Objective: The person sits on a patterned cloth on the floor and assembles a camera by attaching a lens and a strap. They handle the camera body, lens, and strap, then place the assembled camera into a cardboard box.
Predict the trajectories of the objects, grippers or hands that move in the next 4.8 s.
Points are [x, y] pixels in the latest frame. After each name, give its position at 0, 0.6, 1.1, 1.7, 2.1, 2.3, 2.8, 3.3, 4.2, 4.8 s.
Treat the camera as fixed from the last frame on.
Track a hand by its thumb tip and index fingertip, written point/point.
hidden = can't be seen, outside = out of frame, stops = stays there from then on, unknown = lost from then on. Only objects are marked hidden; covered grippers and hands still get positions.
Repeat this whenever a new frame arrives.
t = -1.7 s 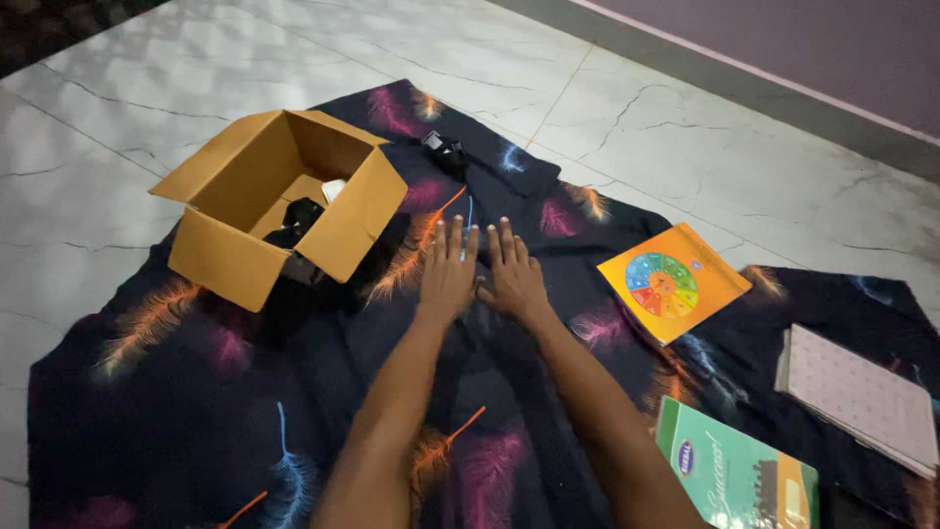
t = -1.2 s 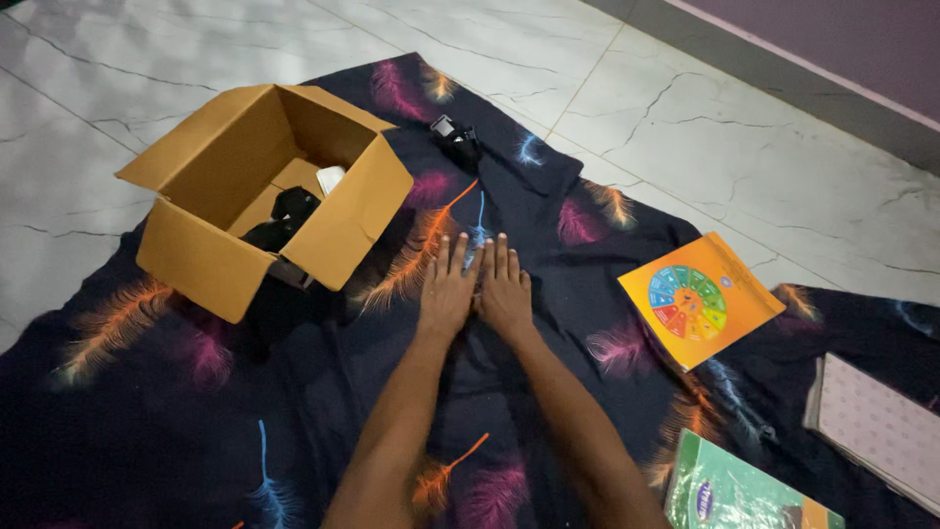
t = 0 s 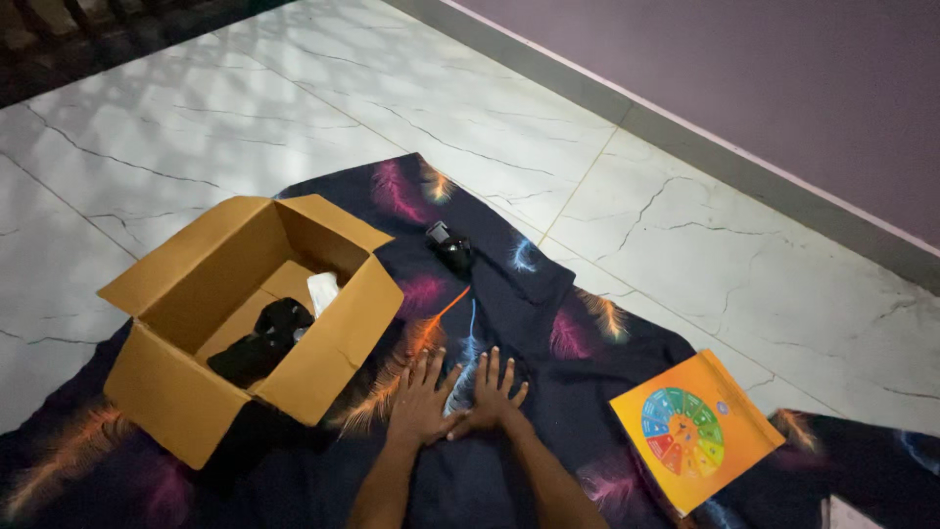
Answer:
black camera mount with strap: [449, 245] [449, 245] [449, 245] [462, 268] [463, 275] [470, 291] [481, 334] [480, 334] [474, 342] [473, 403]
left hand: [469, 411]/[458, 364] [472, 398]/[462, 357] [468, 385]/[462, 348] [470, 389]/[457, 354] [471, 389]/[456, 354] [469, 388]/[454, 355] [462, 382]/[450, 350] [465, 377]/[453, 343] [485, 504]/[470, 415] [467, 487]/[468, 415]
right hand: [450, 440]/[487, 355] [446, 434]/[479, 356] [469, 370]/[496, 342] [460, 290]/[489, 279] [467, 295]/[488, 288] [477, 303]/[493, 300] [494, 357]/[517, 340] [489, 362]/[512, 347] [486, 357]/[511, 345] [484, 424]/[510, 402]

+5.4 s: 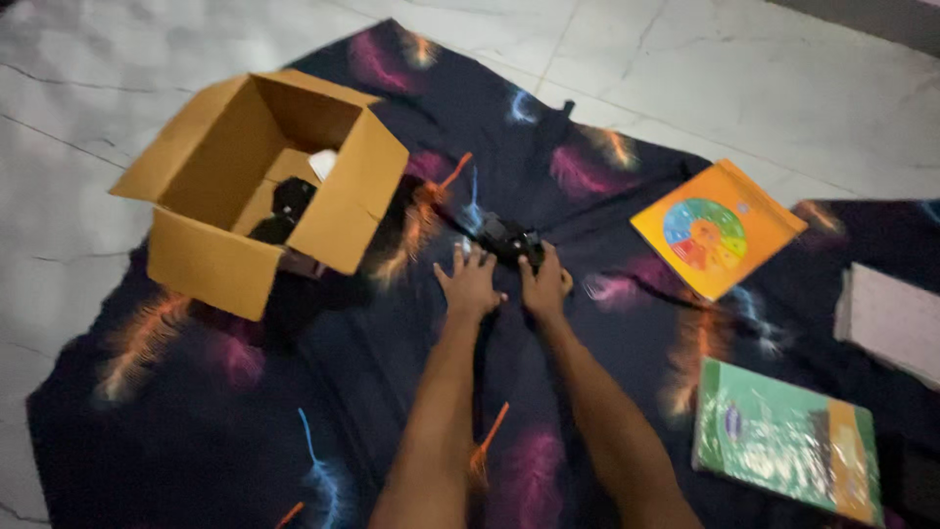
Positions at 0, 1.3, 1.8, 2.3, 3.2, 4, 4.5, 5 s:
black camera mount with strap: [510, 241] [491, 312] [493, 306] [498, 302] [498, 313] [547, 260] [545, 241] [557, 236]
left hand: [503, 300]/[490, 255] [503, 317]/[485, 314] [516, 319]/[475, 291] [511, 325]/[486, 288] [497, 277]/[492, 280] [542, 230]/[544, 225] [535, 220]/[530, 217] [542, 214]/[541, 207]
right hand: [523, 260]/[540, 242] [494, 340]/[519, 319] [495, 345]/[517, 312] [498, 336]/[529, 302] [508, 340]/[528, 293] [559, 285]/[582, 236] [555, 259]/[557, 208] [566, 252]/[576, 215]

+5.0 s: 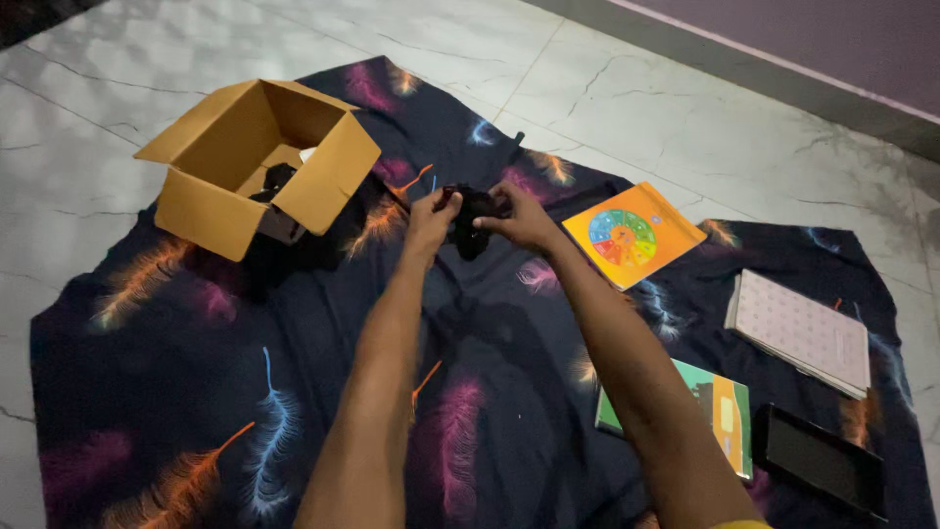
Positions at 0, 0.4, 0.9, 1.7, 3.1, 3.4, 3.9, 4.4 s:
left hand: [459, 195]/[463, 194] [476, 203]/[469, 198] [476, 220]/[463, 193] [488, 230]/[466, 195] [480, 234]/[452, 189] [484, 228]/[448, 188] [467, 215]/[449, 198] [447, 205]/[439, 189]
right hand: [477, 227]/[489, 201] [480, 229]/[484, 188] [479, 197]/[475, 203] [485, 209]/[479, 197] [478, 205]/[497, 170] [499, 195]/[497, 179] [509, 186]/[498, 187] [480, 221]/[477, 183]

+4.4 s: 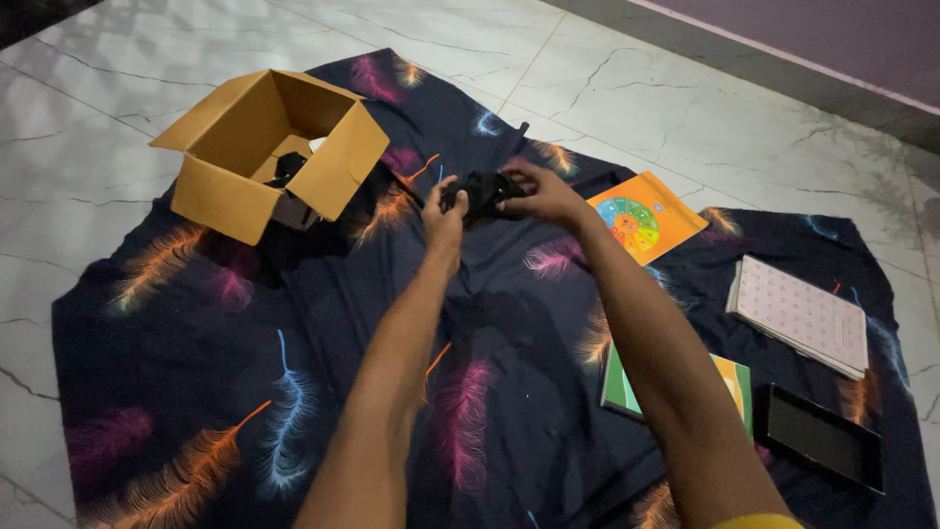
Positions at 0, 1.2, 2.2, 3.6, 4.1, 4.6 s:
black camera mount with strap: [483, 194] [485, 209] [504, 208] [496, 190] [488, 183] [490, 181]
left hand: [466, 194]/[457, 179] [479, 197]/[471, 187] [487, 189]/[484, 199] [501, 194]/[479, 168] [494, 187]/[466, 166] [485, 192]/[461, 159]
right hand: [502, 209]/[496, 172] [499, 193]/[498, 171] [513, 169]/[510, 163] [525, 169]/[522, 171] [526, 170]/[520, 153] [529, 168]/[516, 148]

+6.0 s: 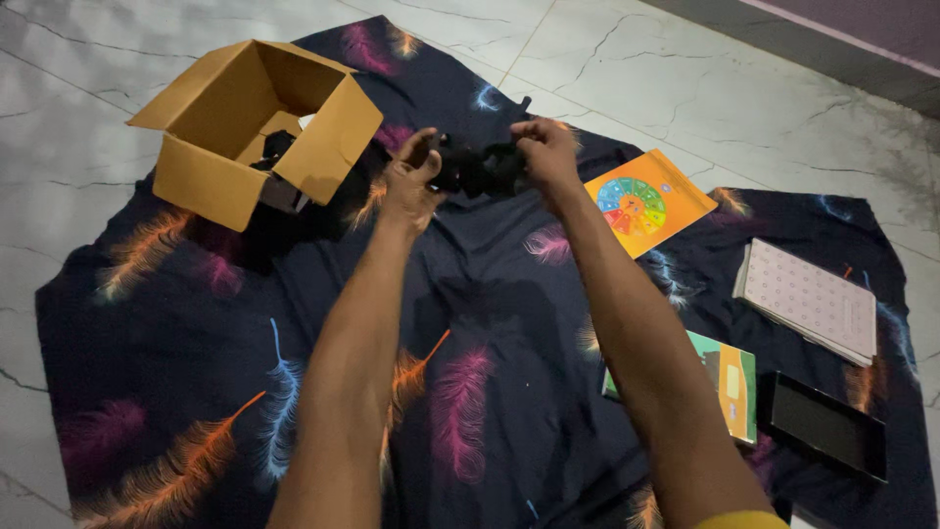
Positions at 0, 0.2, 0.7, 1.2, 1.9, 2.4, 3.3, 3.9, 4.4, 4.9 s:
black camera mount with strap: [479, 166] [450, 156] [451, 161] [476, 151] [502, 158] [495, 166] [487, 154] [491, 161] [446, 175] [457, 165]
left hand: [436, 151]/[435, 131] [402, 130]/[399, 117] [410, 132]/[419, 121] [443, 127]/[443, 116] [455, 203]/[465, 188] [462, 178]/[441, 158] [464, 173]/[447, 159] [475, 195]/[463, 174] [449, 176]/[423, 147] [465, 182]/[462, 141]
right hand: [521, 143]/[513, 128] [522, 168]/[513, 159] [496, 160]/[489, 140] [491, 136]/[500, 128] [538, 119]/[530, 117] [536, 114]/[525, 112] [540, 101]/[502, 97] [529, 94]/[519, 96] [490, 176]/[517, 117] [478, 188]/[470, 144]

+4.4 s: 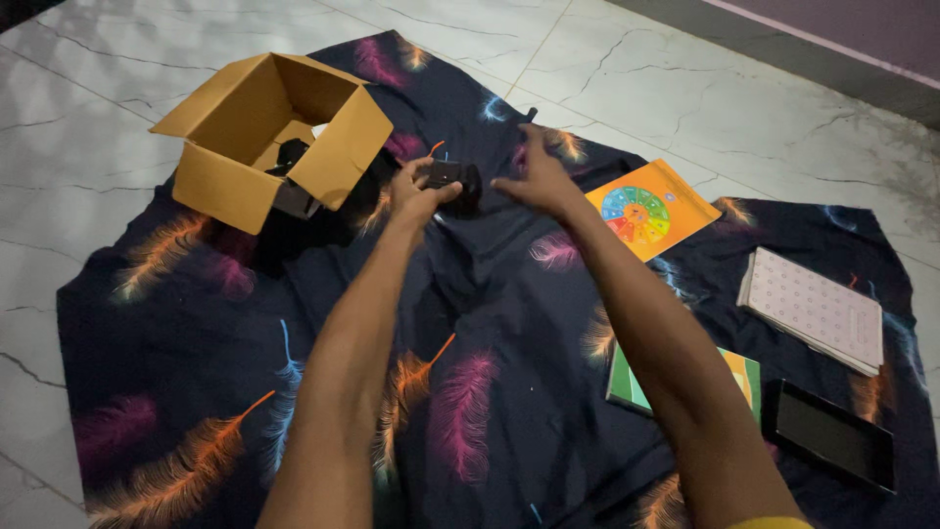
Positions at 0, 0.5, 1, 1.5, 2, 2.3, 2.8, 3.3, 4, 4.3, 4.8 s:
black camera mount with strap: [455, 185] [466, 176] [463, 200] [474, 200] [469, 210] [473, 221] [490, 240] [506, 223] [480, 239] stops
left hand: [458, 187]/[434, 157] [475, 192]/[472, 152] [473, 219]/[472, 175] [474, 213]/[465, 182] [463, 196]/[453, 173] [465, 232]/[467, 198] [492, 218]/[491, 231] [492, 176]/[470, 206] [480, 200]/[474, 203] [486, 221]/[479, 208] [468, 191]/[463, 180]
right hand: [499, 186]/[527, 129] [487, 199]/[480, 156] [481, 220]/[474, 184] [488, 217]/[492, 180] [463, 224]/[503, 184] [474, 235]/[514, 195] [496, 241]/[532, 225] [530, 219]/[539, 209] [468, 242]/[500, 206] [481, 236]/[503, 204] [508, 236]/[509, 218]

